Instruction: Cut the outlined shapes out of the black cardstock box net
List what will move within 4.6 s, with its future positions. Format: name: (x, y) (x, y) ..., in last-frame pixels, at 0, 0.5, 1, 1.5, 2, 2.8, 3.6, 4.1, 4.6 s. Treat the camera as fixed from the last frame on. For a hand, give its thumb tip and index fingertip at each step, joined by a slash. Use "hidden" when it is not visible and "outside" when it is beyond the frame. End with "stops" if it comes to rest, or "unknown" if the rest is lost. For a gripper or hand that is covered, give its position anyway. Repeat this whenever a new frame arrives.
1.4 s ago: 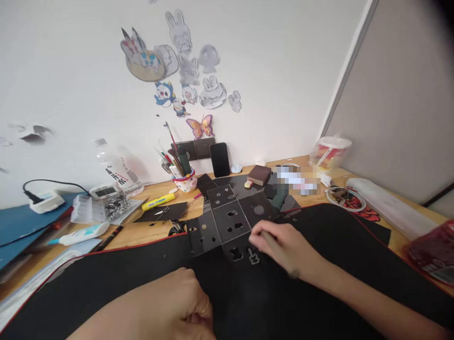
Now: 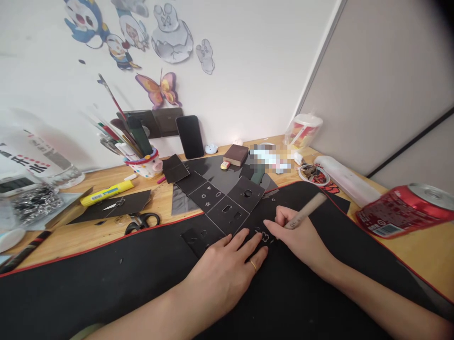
gray pen-style craft knife: (301, 215) (303, 210) (303, 219) (306, 223) (308, 225) (313, 229) (307, 226) (325, 223) (308, 229)
left hand: (250, 268)/(268, 249) (247, 258)/(269, 248) (236, 258)/(263, 245) (242, 257)/(262, 244) (244, 257)/(261, 244) (244, 256)/(262, 243) (244, 257)/(262, 245) (250, 258)/(258, 244) (254, 247)/(272, 219)
right hand: (267, 219)/(286, 229) (268, 220)/(279, 223) (267, 224)/(283, 232) (266, 228)/(280, 233) (269, 230)/(282, 233) (271, 232)/(282, 235) (270, 233)/(281, 236) (274, 208)/(281, 214) (308, 191)/(299, 177)

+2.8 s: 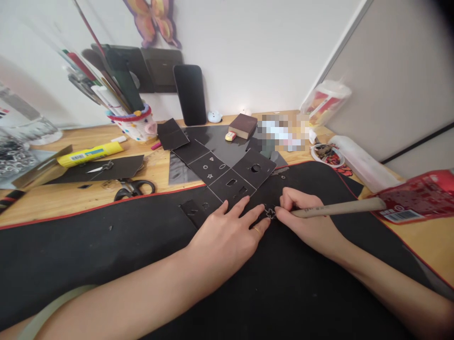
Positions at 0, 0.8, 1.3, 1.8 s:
gray pen-style craft knife: (332, 209) (325, 205) (351, 203) (327, 209)
left hand: (251, 231)/(269, 219) (249, 232)/(269, 222) (256, 234)/(265, 220) (263, 223)/(286, 196)
right hand: (280, 209)/(296, 213) (279, 211)/(294, 214) (290, 184)/(296, 191) (332, 168)/(323, 151)

